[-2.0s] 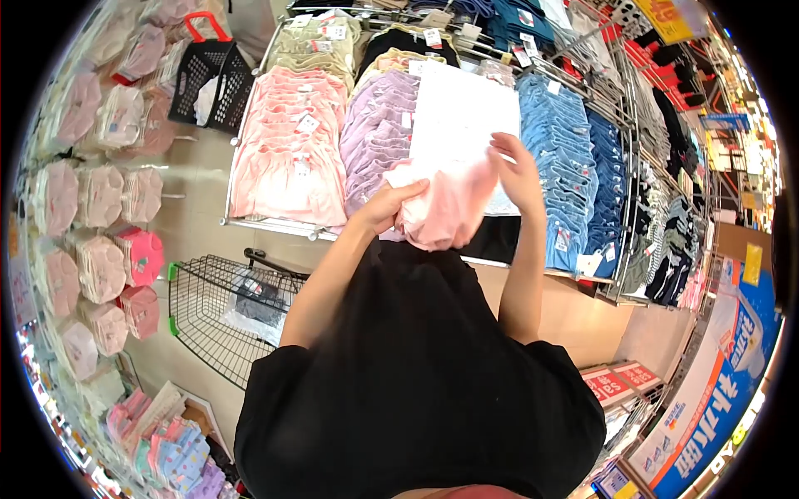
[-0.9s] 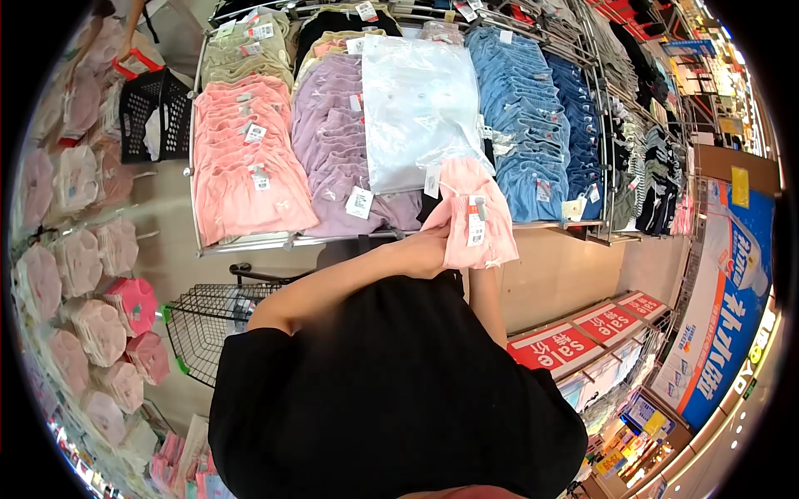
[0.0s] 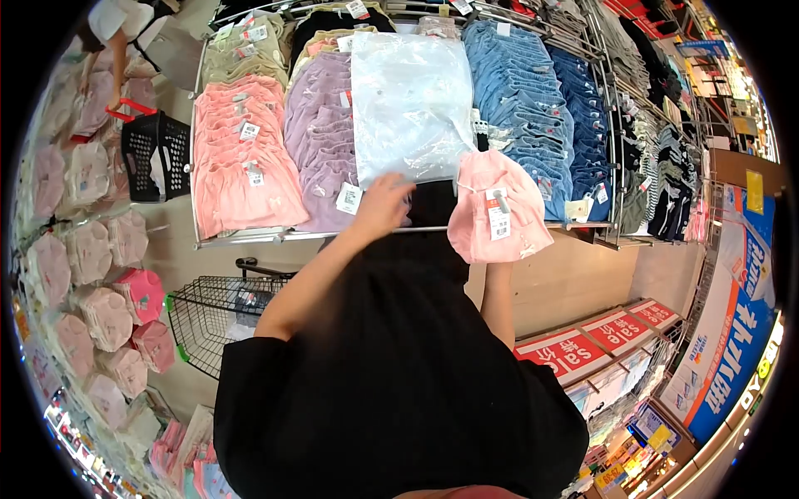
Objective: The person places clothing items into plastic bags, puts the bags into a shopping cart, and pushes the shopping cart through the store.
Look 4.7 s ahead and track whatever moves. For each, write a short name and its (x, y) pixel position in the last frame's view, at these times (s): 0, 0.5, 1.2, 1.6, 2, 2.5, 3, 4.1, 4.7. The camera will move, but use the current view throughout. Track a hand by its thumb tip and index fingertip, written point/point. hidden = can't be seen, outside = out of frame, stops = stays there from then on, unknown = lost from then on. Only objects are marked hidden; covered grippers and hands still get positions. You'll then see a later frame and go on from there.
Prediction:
pink folded garment: hidden hidden hidden hidden (356, 149) (347, 145) (336, 155) (368, 175) (381, 185)
translucent plastic bag: (412, 107) (421, 108) (387, 142) (377, 153) (322, 148) (318, 154) (307, 166) (338, 181) (349, 202)
left hand: (403, 206)/(412, 187) (396, 166)/(393, 165) (411, 195)/(403, 192) (424, 243)/(423, 239) (369, 222)/(367, 217) (349, 222)/(336, 215) (354, 231)/(353, 223) (356, 244)/(352, 238) (386, 248)/(383, 252)

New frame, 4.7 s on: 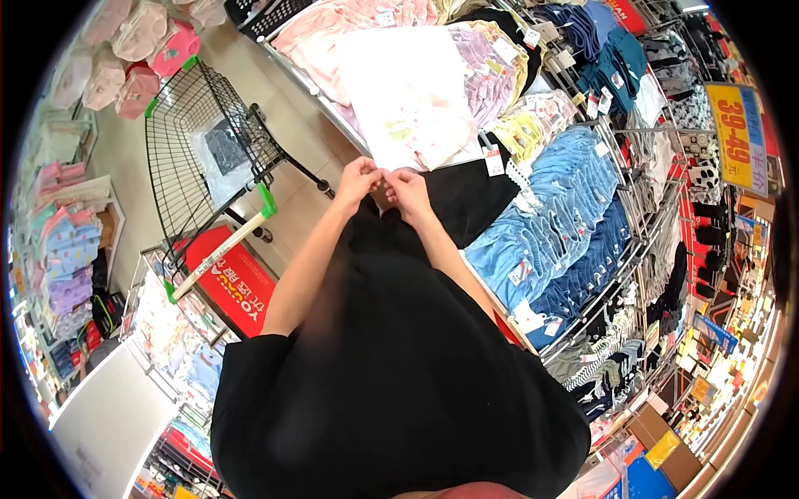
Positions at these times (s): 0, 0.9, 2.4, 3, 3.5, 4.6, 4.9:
pink folded garment: (431, 125) (437, 158) (440, 165) (449, 167) (450, 174) (441, 182) (434, 177)
translucent plastic bag: (407, 100) (401, 140) (412, 134) (424, 139) (434, 149) (421, 160) (417, 161)
left hand: (382, 169)/(376, 169) (390, 220)/(376, 224) (428, 198)/(433, 191) (440, 202)/(442, 197) (444, 211)/(444, 208) (433, 228)/(434, 226) (423, 227)/(423, 225)
right hand: (385, 171)/(385, 182) (468, 183)/(463, 193) (438, 198)/(433, 204) (457, 193)/(451, 205) (460, 201)/(453, 213) (457, 225)/(455, 234) (498, 240)/(491, 240)

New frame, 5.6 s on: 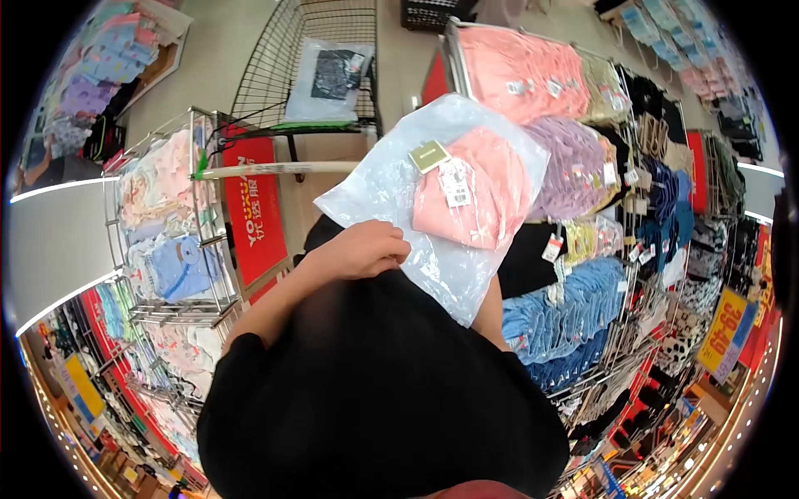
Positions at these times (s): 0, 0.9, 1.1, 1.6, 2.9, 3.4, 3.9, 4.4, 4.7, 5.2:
pink folded garment: (472, 190) (275, 62) (275, 67) (288, 121) (357, 369) (384, 436) (385, 466) (389, 488) outside outside
translucent plastic bag: (443, 200) (278, 72) (276, 78) (294, 133) (360, 374) (385, 437) (387, 466) (391, 488) outside outside
wire shopping cart with green trim: (312, 75) (314, 67) (317, 70) (322, 103) (350, 280) (366, 356) (381, 407) (387, 441) (395, 456) (403, 474)
left hand: (394, 267)/(393, 263) (285, 124)/(281, 131) (252, 144)/(246, 155) (293, 233)/(277, 231) (322, 405)/(315, 397) (354, 457)/(347, 452) (369, 481)/(363, 477) outside/(373, 496) outside outside
right hand: (468, 159)/(445, 151) (322, 165)/(339, 164) (330, 179)/(346, 173) (388, 215)/(391, 210) (405, 414)/(406, 412) (416, 455)/(416, 454) (422, 479)/(423, 478) (422, 497)/(423, 494) outside outside

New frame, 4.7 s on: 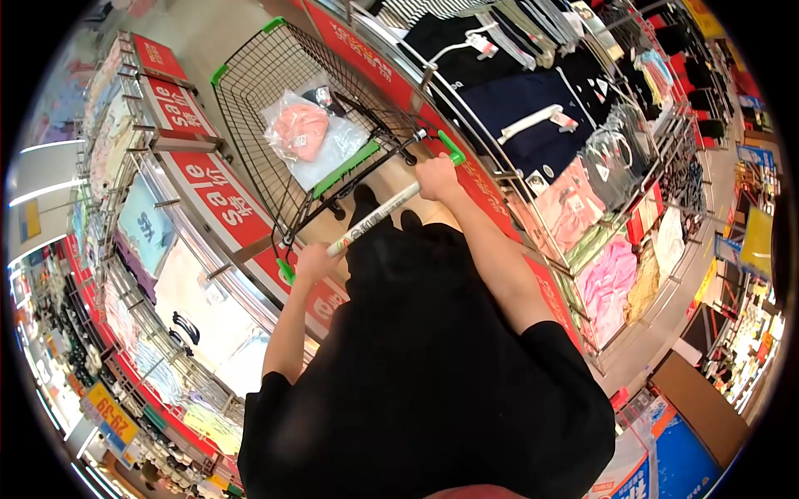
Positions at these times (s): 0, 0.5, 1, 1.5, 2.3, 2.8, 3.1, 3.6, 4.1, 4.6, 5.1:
pink folded garment: (301, 130) (384, 217) (451, 298) (501, 345) (536, 394) (545, 413) (553, 422) (555, 432) (548, 441) (557, 439) (583, 428)
translucent plastic bag: (312, 137) (397, 229) (460, 306) (505, 349) (536, 396) (546, 413) (554, 421) (556, 432) (549, 441) (556, 441) (580, 430)
wire shopping cart with green trim: (312, 125) (398, 217) (465, 298) (514, 347) (544, 396) (554, 413) (562, 421) (563, 431) (556, 439) (566, 441) (589, 431)
left hand: (345, 251)/(331, 254) (428, 336)/(415, 332) (481, 386)/(468, 383) (503, 407)/(493, 405) (522, 433)/(511, 432) (533, 443)/(524, 441) (541, 446)/(532, 446) (549, 456)/(546, 454) (540, 468)/(537, 467) (534, 474)/(533, 471) (548, 465)/(548, 462)
right hand: (428, 187)/(429, 183) (505, 286)/(504, 277) (544, 344)/(544, 339) (556, 371)/(557, 364) (571, 405)/(571, 400) (577, 419)/(578, 415) (582, 421)/(583, 418) (586, 432)/(586, 429) (574, 450)/(575, 447) (566, 460)/(567, 458) (572, 456)/(572, 454)

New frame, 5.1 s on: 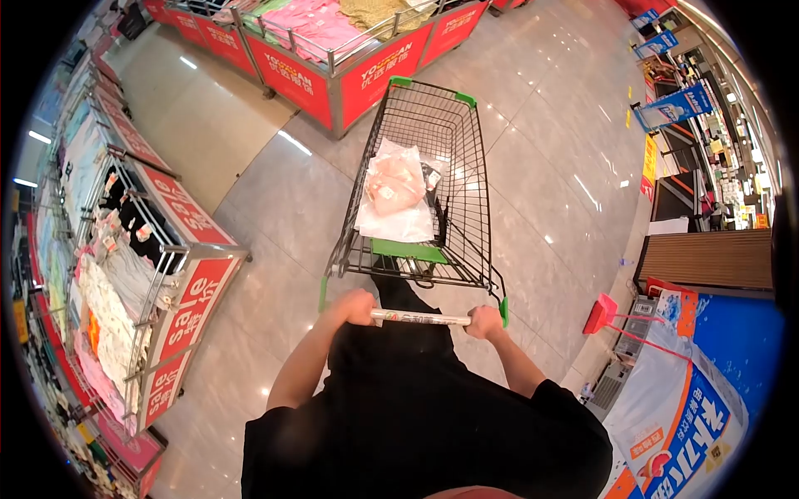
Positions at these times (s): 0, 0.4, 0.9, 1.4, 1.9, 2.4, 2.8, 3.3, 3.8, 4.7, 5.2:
pink folded garment: (395, 182) (444, 140) (471, 96) (467, 60) (477, 37) (493, 27) (495, 18) (493, 15) (503, 15) (520, 17) (528, 13)
translucent plastic bag: (395, 195) (440, 151) (466, 106) (462, 67) (472, 43) (490, 32) (493, 23) (491, 19) (501, 18) (519, 18) (528, 16)
wire shopping cart with green trim: (421, 187) (468, 146) (490, 105) (485, 67) (492, 40) (507, 30) (509, 19) (504, 12) outside (530, 20) (540, 15)
translucent plastic bag: outside outside outside outside outside outside outside outside outside (521, 38) (535, 35)
left hand: (372, 323)/(369, 315) (394, 251)/(389, 243) (417, 170)/(407, 157) (430, 115)/(426, 106) (435, 77)/(433, 71) (463, 56)/(459, 56) outside outside/(406, 3) outside (490, 23)/(479, 24) (506, 19)/(496, 21)
right hand: (470, 325)/(472, 323) (484, 279)/(486, 279) (463, 197)/(467, 192) (448, 126)/(454, 128) (449, 83)/(457, 89) (470, 65)/(480, 71) (477, 49)/(485, 54) (482, 43)/(492, 48) outside (522, 55)/(527, 58) (538, 51)/(542, 52)

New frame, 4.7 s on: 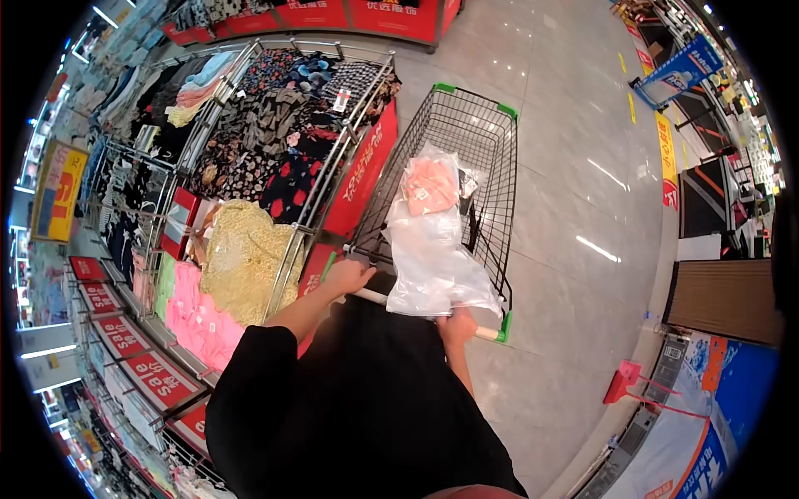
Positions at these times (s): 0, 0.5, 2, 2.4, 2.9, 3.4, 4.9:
pink folded garment: (431, 185) (448, 147) (440, 26) (407, 12) outside outside (222, 10)
translucent plastic bag: (429, 190) (448, 157) (446, 30) (414, 14) (376, 1) outside (226, 9)
wire shopping cart with green trim: (449, 193) (468, 149) (451, 20) (418, 7) outside outside (224, 6)
translucent plastic bag: (436, 264) (465, 227) (495, 52) (468, 27) (429, 3) outside outside
left hand: (374, 271)/(360, 277) (401, 233)/(386, 245) (476, 72)/(473, 84) (458, 38)/(459, 49) (412, 17)/(416, 26) outside/(364, 6) (239, 7)/(241, 10)
right hand: (442, 309)/(453, 303) (474, 268)/(483, 261) (517, 62)/(518, 59) (494, 31)/(491, 28) (450, 4)/(448, 2) outside outside

